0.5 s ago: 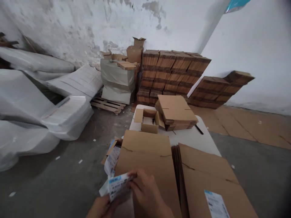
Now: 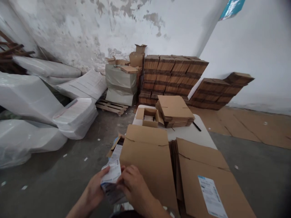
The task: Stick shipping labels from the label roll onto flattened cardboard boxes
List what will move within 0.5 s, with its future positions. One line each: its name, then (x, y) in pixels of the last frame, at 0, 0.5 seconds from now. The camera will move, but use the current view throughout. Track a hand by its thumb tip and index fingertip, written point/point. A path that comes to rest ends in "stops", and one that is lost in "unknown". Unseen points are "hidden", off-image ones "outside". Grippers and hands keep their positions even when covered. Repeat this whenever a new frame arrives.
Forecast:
white shipping label: (114, 183) (141, 169)
left hand: (113, 169)/(120, 167) (114, 176)/(117, 180)
right hand: (122, 187)/(117, 183) (146, 176)/(148, 159)

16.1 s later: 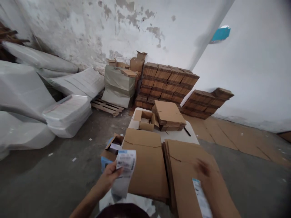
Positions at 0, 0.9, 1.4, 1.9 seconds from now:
flattened cardboard box: (145, 162) (145, 162) (175, 174) (198, 178)
right hand: (197, 170)/(196, 169) (149, 167)/(152, 159) (203, 173)/(205, 174) (138, 172)/(137, 164)

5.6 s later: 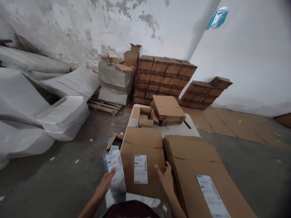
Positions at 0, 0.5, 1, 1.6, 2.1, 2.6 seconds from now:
strip of white shipping labels: (115, 170) (119, 169) (122, 168) (115, 168) (116, 178) (128, 164)
flattened cardboard box: (143, 162) (165, 166) (198, 171) (198, 171) (198, 171) hidden
flattened cardboard box: hidden (143, 160) (143, 160) (143, 160) (161, 164) (204, 174)
left hand: (116, 168)/(118, 168) (122, 165)/(120, 155) (123, 165)/(131, 165) (116, 168)/(118, 168) (118, 165)/(121, 165) (133, 181)/(135, 172)

